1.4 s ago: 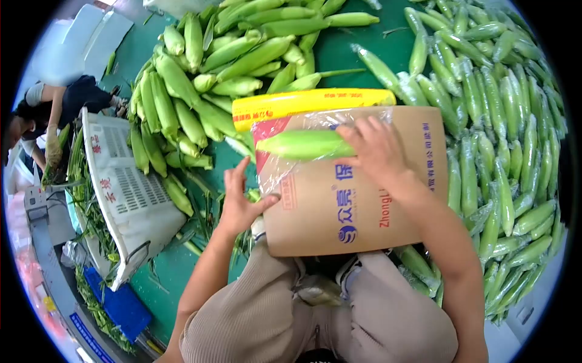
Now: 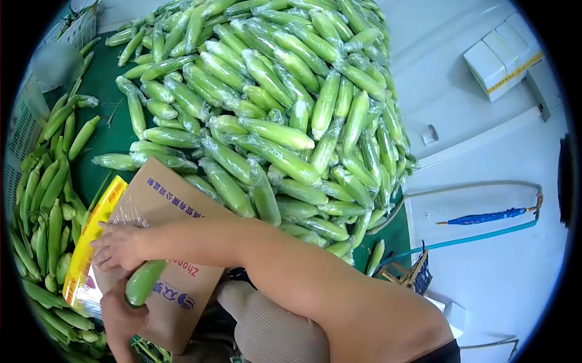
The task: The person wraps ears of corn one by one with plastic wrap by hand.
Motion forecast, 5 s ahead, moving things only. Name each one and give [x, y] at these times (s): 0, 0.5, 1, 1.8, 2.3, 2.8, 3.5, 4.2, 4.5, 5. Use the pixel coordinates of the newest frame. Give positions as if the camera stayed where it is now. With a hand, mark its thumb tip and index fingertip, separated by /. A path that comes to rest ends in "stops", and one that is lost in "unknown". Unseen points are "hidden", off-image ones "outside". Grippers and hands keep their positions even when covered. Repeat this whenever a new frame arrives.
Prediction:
green ear of corn: [145, 280] [218, 337] [133, 340] [151, 141] hidden hidden hidden hidden hidden hidden
green ear of corn: hidden hidden hidden [112, 328] [118, 267] [112, 286] [124, 293] [141, 281] [163, 293] [206, 338]
left hand: [144, 305]/[135, 287] outside/[213, 336] [94, 345]/[84, 334] [103, 323]/[105, 316] [127, 290]/[103, 263] [139, 325]/[98, 314] [123, 300]/[108, 291] [137, 305]/[123, 285] [170, 327]/[153, 298] [204, 336]/[216, 324]
right hand: [121, 280]/[102, 273] [135, 295]/[109, 282] [181, 350]/[150, 325] [188, 192]/[173, 156] [165, 236]/[157, 235] [135, 277]/[105, 263] [129, 295]/[102, 273] [106, 284]/[98, 279] [137, 291]/[119, 293] [195, 335]/[168, 324]

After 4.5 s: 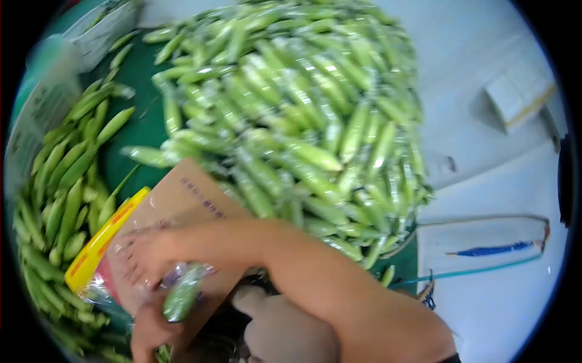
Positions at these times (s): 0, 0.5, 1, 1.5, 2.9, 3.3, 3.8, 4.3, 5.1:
green ear of corn: [183, 292] [219, 341] [143, 317] [189, 207] hidden hidden hidden hidden hidden
green ear of corn: hidden hidden hidden hidden [118, 342] [125, 275] [142, 263] [142, 274] [155, 294]
left hand: [185, 326]/[171, 296] [215, 339]/[228, 329] [89, 315]/[90, 302] [93, 291]/[97, 287] [128, 343]/[127, 344] [137, 302]/[107, 281] [146, 289]/[126, 262] [146, 293]/[131, 261] [155, 317]/[141, 306]
right hand: [153, 286]/[133, 285] [211, 336]/[183, 323] [182, 325]/[160, 300] [218, 250]/[206, 243] [213, 238]/[202, 220] [188, 244]/[174, 243] [190, 251]/[177, 247] [155, 276]/[139, 258] [179, 292]/[152, 276]

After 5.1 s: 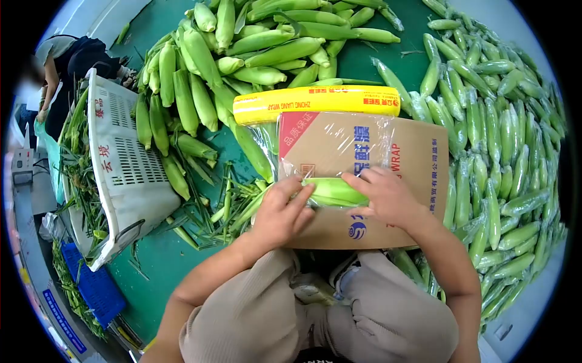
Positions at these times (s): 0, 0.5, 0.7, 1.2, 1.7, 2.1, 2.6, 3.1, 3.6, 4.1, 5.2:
green ear of corn: [333, 191] [341, 127] [350, 170] [363, 200] [334, 269] [339, 262] [350, 245] [519, 291] hidden hidden hidden
left hand: [307, 207]/[308, 186] [336, 149]/[343, 110] [330, 176]/[352, 143] [343, 214]/[347, 189] [313, 290]/[318, 273] [296, 209]/[296, 189] [309, 195]/[349, 192] [310, 318]/[320, 284] [322, 329]/[330, 297] [332, 342]/[338, 313] [190, 148]/[184, 157]
right hand: [353, 213]/[348, 177] [340, 143]/[345, 112] [348, 194]/[352, 167] [335, 173]/[317, 150] [332, 244]/[319, 219] [371, 297]/[354, 282] [340, 282]/[386, 219] [501, 291]/[501, 287] [441, 322]/[446, 292] [435, 350]/[402, 349] [462, 321]/[448, 317]

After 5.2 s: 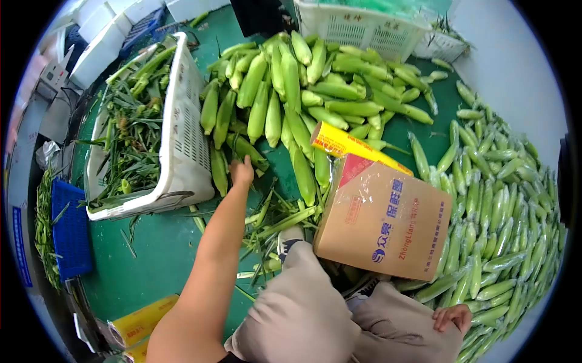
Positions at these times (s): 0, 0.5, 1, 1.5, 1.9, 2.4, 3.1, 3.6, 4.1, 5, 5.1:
green ear of corn: [246, 152] [258, 189] [404, 187] [400, 201] [401, 200] [398, 194] [385, 199] [386, 193] [404, 204] [356, 290] [358, 292]
left hand: [248, 156]/[236, 161] [247, 192]/[261, 182] [382, 197]/[401, 171] [384, 207]/[405, 188] [386, 205]/[404, 187] [386, 203]/[395, 181] [334, 193]/[340, 188] [385, 176]/[389, 160] [387, 190]/[405, 178] [344, 299]/[344, 299] [338, 298]/[349, 284]
right hand: [461, 321]/[450, 320] [448, 307]/[426, 311] [415, 230]/[412, 216] [438, 206]/[441, 201] [427, 221]/[424, 210] [403, 198]/[411, 183] [397, 221]/[404, 196] [388, 214]/[401, 185] [399, 205]/[398, 204] [375, 217]/[369, 198] [381, 278]/[370, 253]

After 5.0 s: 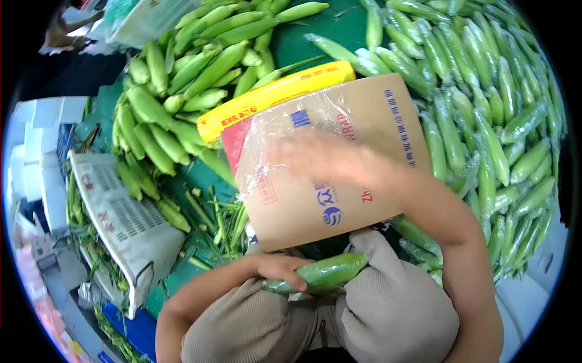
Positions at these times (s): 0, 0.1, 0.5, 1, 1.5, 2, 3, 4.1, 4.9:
green ear of corn: [320, 273] [326, 272] [279, 185] [390, 175] hidden hidden hidden hidden hidden
green ear of corn: [216, 165] [216, 165] [216, 165] [216, 165] [216, 161] [223, 170] [307, 131] [297, 171] [291, 128]
left hand: [302, 296]/[319, 282] [301, 292]/[318, 262] [225, 159]/[219, 139] [366, 208]/[385, 197] [228, 170]/[228, 174] [224, 165]/[225, 170] [287, 154]/[303, 110] [258, 188]/[255, 178] [295, 165]/[289, 124]
right hand: [290, 182]/[271, 162] [322, 267]/[304, 232] [318, 227]/[324, 183] [400, 157]/[375, 161] [403, 163]/[394, 125] [353, 133]/[349, 125] [343, 123]/[341, 104] [324, 191]/[318, 150] [309, 150]/[304, 114]

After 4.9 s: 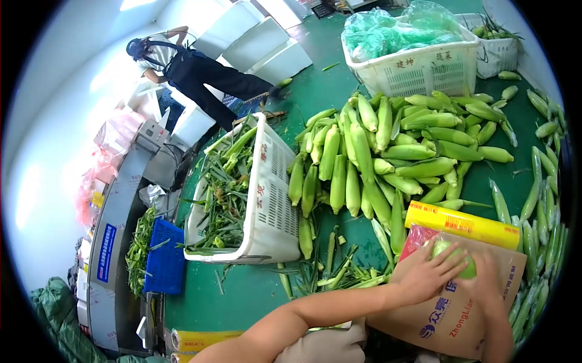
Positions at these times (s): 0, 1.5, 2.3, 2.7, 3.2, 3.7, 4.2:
green ear of corn: [455, 258] outside hidden hidden hidden hidden hidden
left hand: [447, 285]/[466, 261] [396, 349]/[417, 329] unknown
right hand: [455, 280]/[470, 256] outside/[426, 338] outside/[432, 354] outside/[479, 351] unknown

